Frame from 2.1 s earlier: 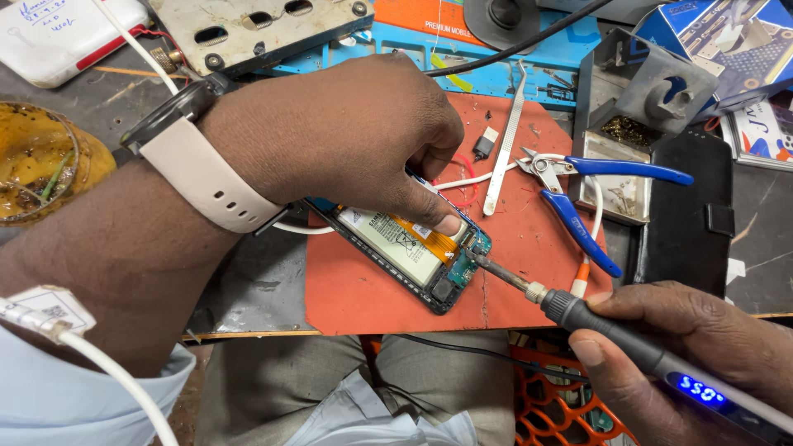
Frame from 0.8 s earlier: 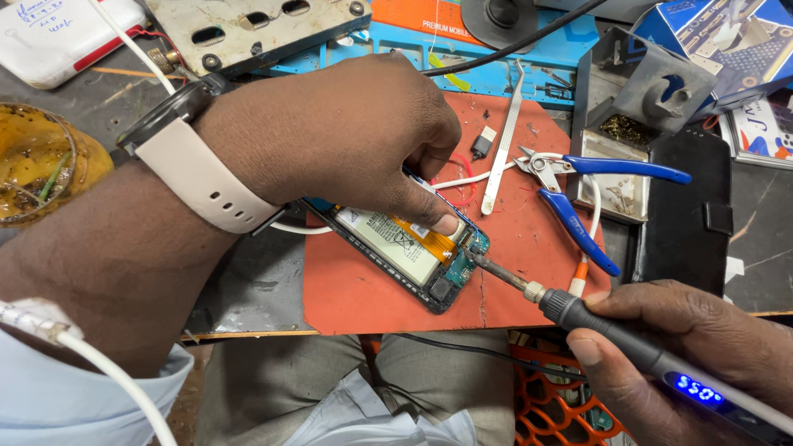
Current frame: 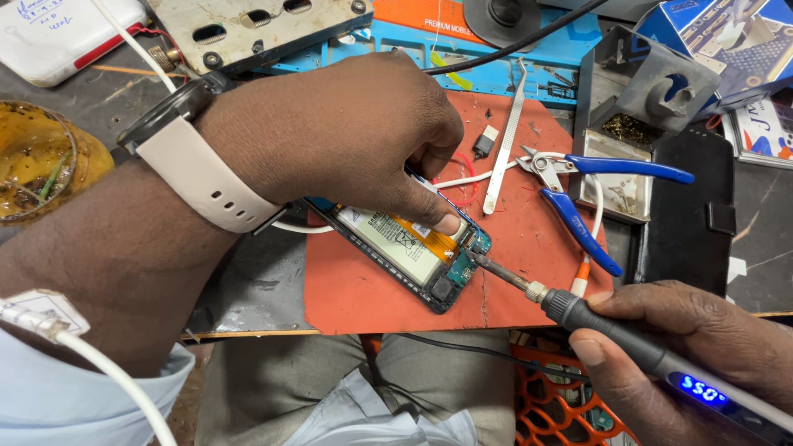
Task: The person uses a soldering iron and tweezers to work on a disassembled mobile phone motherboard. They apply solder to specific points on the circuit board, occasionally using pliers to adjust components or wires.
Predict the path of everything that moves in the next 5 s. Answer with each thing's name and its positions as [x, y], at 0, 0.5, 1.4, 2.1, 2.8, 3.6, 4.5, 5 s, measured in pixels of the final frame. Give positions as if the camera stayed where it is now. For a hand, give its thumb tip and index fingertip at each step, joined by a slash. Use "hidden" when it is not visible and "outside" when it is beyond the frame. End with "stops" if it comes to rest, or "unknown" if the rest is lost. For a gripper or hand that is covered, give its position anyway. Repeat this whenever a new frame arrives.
grey digital soldering iron: [653, 359] [655, 361] [653, 379] [647, 377] [636, 382] [628, 393] [625, 398] [680, 377]
left hand: [448, 242]/[412, 177] [443, 240]/[398, 179] [440, 244]/[395, 181] [443, 246]/[404, 181] [442, 245]/[396, 183] [439, 246]/[402, 183] stops
right hand: [589, 332]/[609, 305] [591, 329]/[610, 303] [593, 348]/[600, 314] [623, 366]/[589, 342] [578, 362]/[573, 320] [604, 398]/[562, 359] [575, 381]/[561, 324] [609, 338]/[644, 298]

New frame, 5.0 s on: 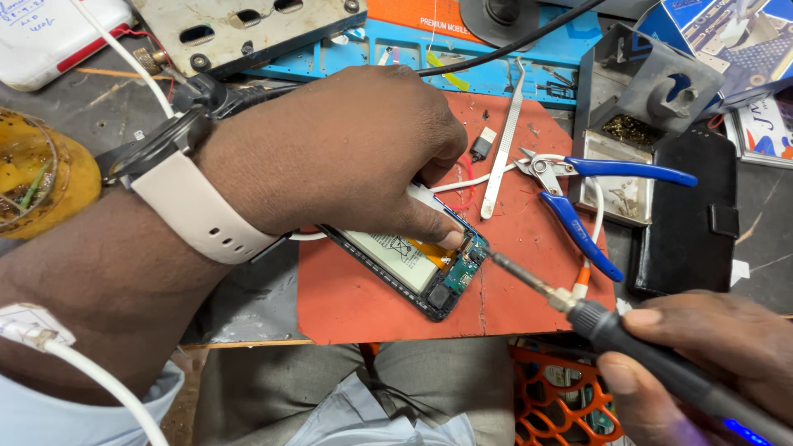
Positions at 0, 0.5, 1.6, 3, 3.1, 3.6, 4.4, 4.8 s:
grey digital soldering iron: [684, 382] [656, 375] [654, 373] [661, 364] [661, 364] [660, 363] [675, 380] [669, 369]
right hand: [612, 341]/[648, 300] [593, 336]/[619, 300] [605, 333]/[621, 296] [591, 331]/[606, 296] [593, 333]/[605, 297] [593, 333]/[606, 294] [608, 346]/[625, 309] [605, 337]/[624, 306]

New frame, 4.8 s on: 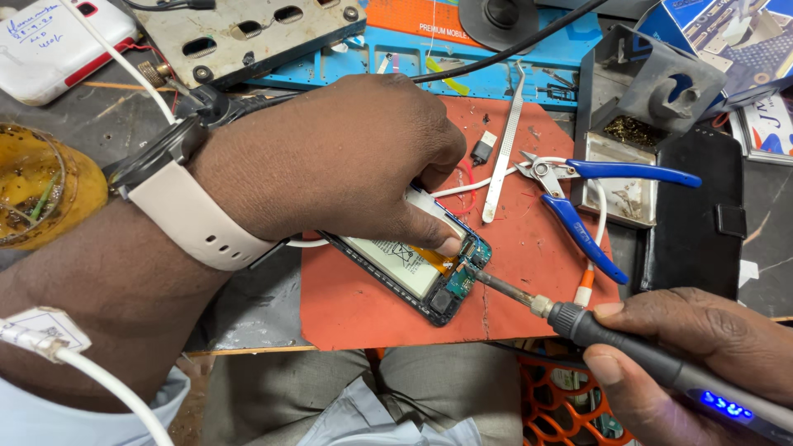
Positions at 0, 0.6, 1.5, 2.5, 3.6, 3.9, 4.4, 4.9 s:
right hand: [604, 339]/[622, 308] [600, 331]/[616, 300] [595, 336]/[608, 299] [596, 335]/[607, 300] [592, 340]/[603, 299] [589, 336]/[604, 297] [585, 333]/[601, 299] [588, 344]/[601, 301]

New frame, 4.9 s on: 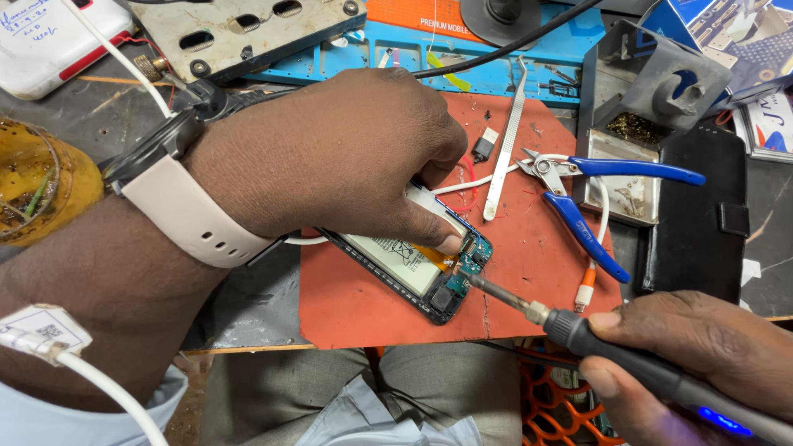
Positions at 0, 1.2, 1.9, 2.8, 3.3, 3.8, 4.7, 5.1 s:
grey digital soldering iron: [669, 384] [763, 304] [789, 285] [693, 345] [695, 324] [701, 302] [713, 304] [737, 370]
silver metal tweezers: [508, 142] [508, 142] [510, 150] outside [561, 58] [515, 76] [484, 1] hidden
left hand: [444, 256]/[408, 185] [485, 172]/[518, 158] [507, 167]/[508, 151] [554, 26]/[520, 17] [504, 165]/[521, 128] [498, 189]/[491, 152] [530, 46]/[472, 23] [326, 117]/[304, 86]
right hand: [593, 343]/[607, 299] [698, 281]/[757, 253] [723, 252]/[784, 210] [636, 311]/[655, 275] [646, 300]/[672, 259] [653, 279]/[670, 245] [655, 269]/[682, 236] [654, 307]/[689, 276]

